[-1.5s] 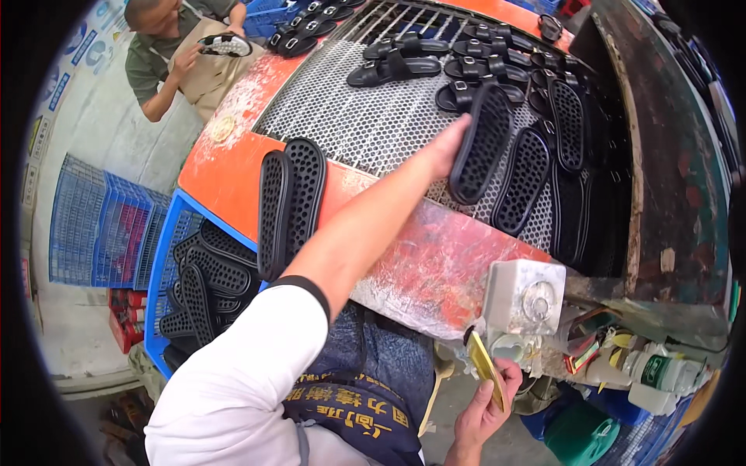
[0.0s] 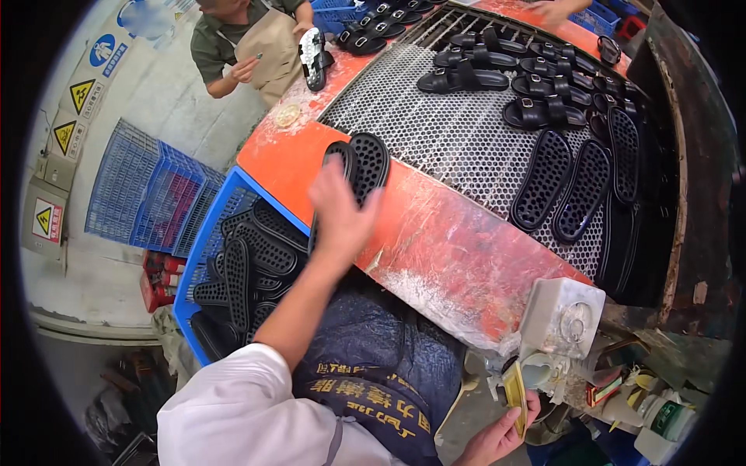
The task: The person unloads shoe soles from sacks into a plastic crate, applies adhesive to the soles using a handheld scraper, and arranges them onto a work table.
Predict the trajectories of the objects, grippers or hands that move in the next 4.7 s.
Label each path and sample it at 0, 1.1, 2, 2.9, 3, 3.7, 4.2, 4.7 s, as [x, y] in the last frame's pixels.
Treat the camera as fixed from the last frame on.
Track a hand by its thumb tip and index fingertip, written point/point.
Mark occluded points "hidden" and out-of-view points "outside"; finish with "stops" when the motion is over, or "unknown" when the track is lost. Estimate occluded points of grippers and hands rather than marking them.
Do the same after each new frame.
yellow adhesive brush: [515, 396] [533, 392] [484, 354] [446, 395] [454, 364] [406, 424] [431, 396] [486, 385]
black honeycomb shoe sole: [335, 175] [449, 244] [440, 344] [416, 362] [424, 329] [388, 385] [450, 283] [512, 148]
left hand: [377, 197]/[334, 163] [422, 275]/[418, 211] [396, 329]/[449, 329] [387, 400]/[437, 368] [397, 322]/[449, 319] [422, 386]/[447, 390] [453, 240]/[486, 262] [498, 141]/[500, 149]
right hand: [518, 404]/[519, 394] [533, 400]/[537, 393] [493, 370]/[488, 342] [453, 406]/[446, 394] [462, 381]/[452, 368] [428, 437]/[410, 421] [444, 400]/[443, 387] [484, 396]/[486, 386]

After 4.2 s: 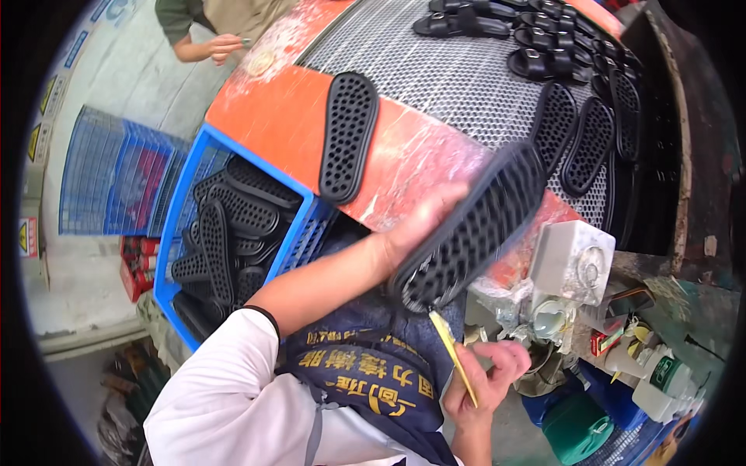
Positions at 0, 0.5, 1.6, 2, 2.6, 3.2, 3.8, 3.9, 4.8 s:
yellow adhesive brush: [453, 355] [512, 336] [553, 346] [525, 357] [485, 320] [447, 379] [439, 371] [404, 390] [455, 364]
black honeycomb shoe sole: [471, 227] [518, 93] [526, 104] stops
black honeycomb shoe sole: [347, 136] [347, 136] [443, 183] [376, 213] [450, 290] [417, 340] [439, 270] [434, 317] [447, 259]
left hand: [468, 181]/[502, 205] [501, 86]/[502, 94] [422, 215]/[431, 166] [401, 238]/[425, 201] [412, 245]/[466, 268] [406, 379]/[467, 308] [420, 225]/[473, 243] [460, 268]/[489, 307] [456, 213]/[489, 238]
right hand: [467, 359]/[465, 345] [507, 352]/[505, 340] [551, 355]/[552, 348] [531, 371]/[530, 352] [494, 331]/[490, 301] [453, 388]/[454, 373] [445, 377]/[439, 367] [412, 400]/[410, 388] [459, 373]/[459, 356]

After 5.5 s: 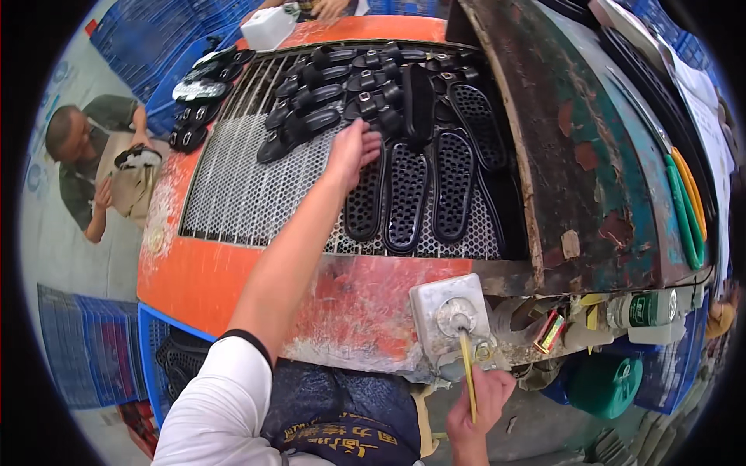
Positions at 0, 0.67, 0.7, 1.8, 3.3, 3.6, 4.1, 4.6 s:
yellow adhesive brush: [469, 373] [411, 359] stops
left hand: [356, 120]/[367, 128] [263, 417]/[243, 397] [263, 416]/[245, 396] [274, 413]/[266, 392] outside outside outside outside
right hand: [468, 385]/[471, 367] [339, 373]/[327, 350] [322, 365]/[311, 340] [278, 314]/[275, 284] outside outside outside outside

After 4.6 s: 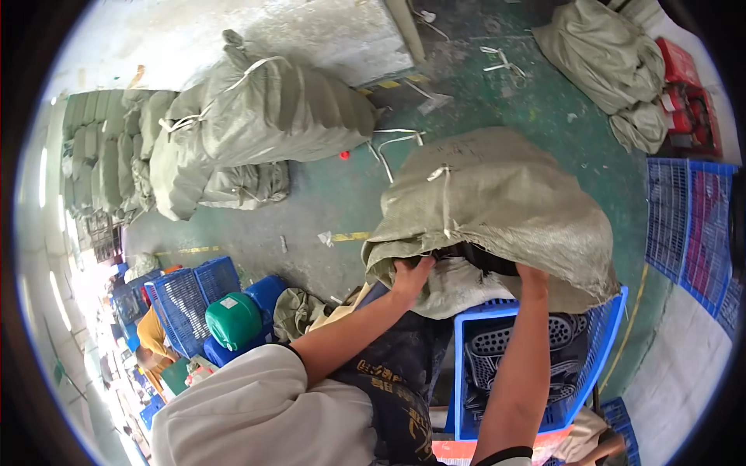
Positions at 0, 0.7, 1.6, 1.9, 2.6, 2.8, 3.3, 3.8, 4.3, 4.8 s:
stack of black soles: [469, 255] [473, 249] [483, 265] [532, 402] outside [470, 461] [473, 459] stops
left hand: [430, 256]/[411, 247] [431, 244]/[412, 236] [375, 234]/[369, 215] [448, 335]/[443, 289] [489, 462]/[507, 446] [491, 451]/[522, 437] [505, 445]/[533, 428] [498, 398]/[523, 393] [493, 312]/[511, 291] [472, 256]/[482, 229]
right hand: [513, 238]/[527, 222] [500, 239]/[523, 223] [500, 257]/[534, 240] [518, 392]/[542, 375] [448, 453]/[444, 446] [447, 448]/[442, 442] [431, 445]/[425, 429] [425, 450]/[417, 441] [439, 444]/[431, 448] [454, 436]/[452, 442]

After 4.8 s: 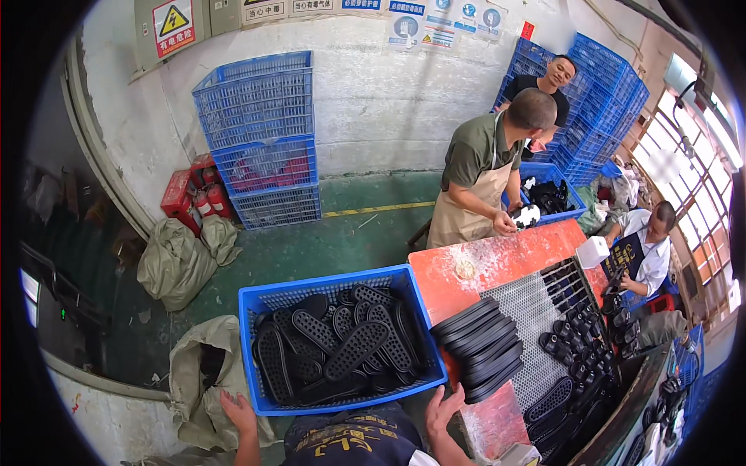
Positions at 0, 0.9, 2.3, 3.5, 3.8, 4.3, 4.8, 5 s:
stack of black soles: hidden hidden [246, 378] [251, 408] [245, 409] [246, 414] stops
left hand: [237, 396]/[221, 388] [228, 411]/[222, 405] [253, 417]/[260, 420] [243, 425]/[236, 430] [240, 422]/[240, 428] [244, 427]/[250, 441] [247, 428]/[253, 442] [244, 434]/[248, 443]
right hand: [440, 389]/[460, 384] [430, 379]/[447, 371] [262, 400]/[260, 389] [248, 401]/[244, 373] [249, 404]/[242, 378] [248, 404]/[247, 379] [244, 404]/[249, 385] [241, 410]/[245, 390]

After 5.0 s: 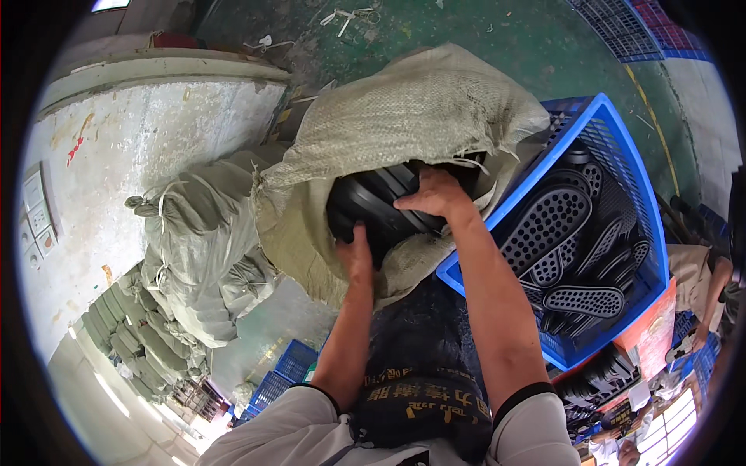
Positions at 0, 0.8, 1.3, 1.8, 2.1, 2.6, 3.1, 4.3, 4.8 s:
stack of black soles: [600, 379] [600, 379] [600, 379] [600, 379] [600, 379] [600, 379] [592, 355] [587, 375] [587, 375]
stack of black soles: [382, 204] [459, 259] [538, 437] [523, 410] [523, 390] [529, 394] [522, 377] [531, 409] [531, 409]
black honeycomb shoe sole: hidden hidden hidden hidden hidden hidden hidden [619, 349] [647, 313]
left hand: [359, 221]/[348, 221] [377, 312]/[343, 246] [547, 445]/[580, 430] [539, 422]/[556, 399] [536, 408]/[554, 392] [542, 409]/[568, 403] [617, 349]/[629, 328] [615, 354]/[626, 336] [640, 318]/[648, 297]
right hand: [395, 208]/[418, 167] [487, 390]/[571, 341] [510, 458]/[514, 452] [510, 433]/[506, 426] [508, 413]/[502, 400] [510, 402]/[493, 415] [507, 401]/[492, 418] [593, 376]/[615, 372] [592, 367]/[611, 358]

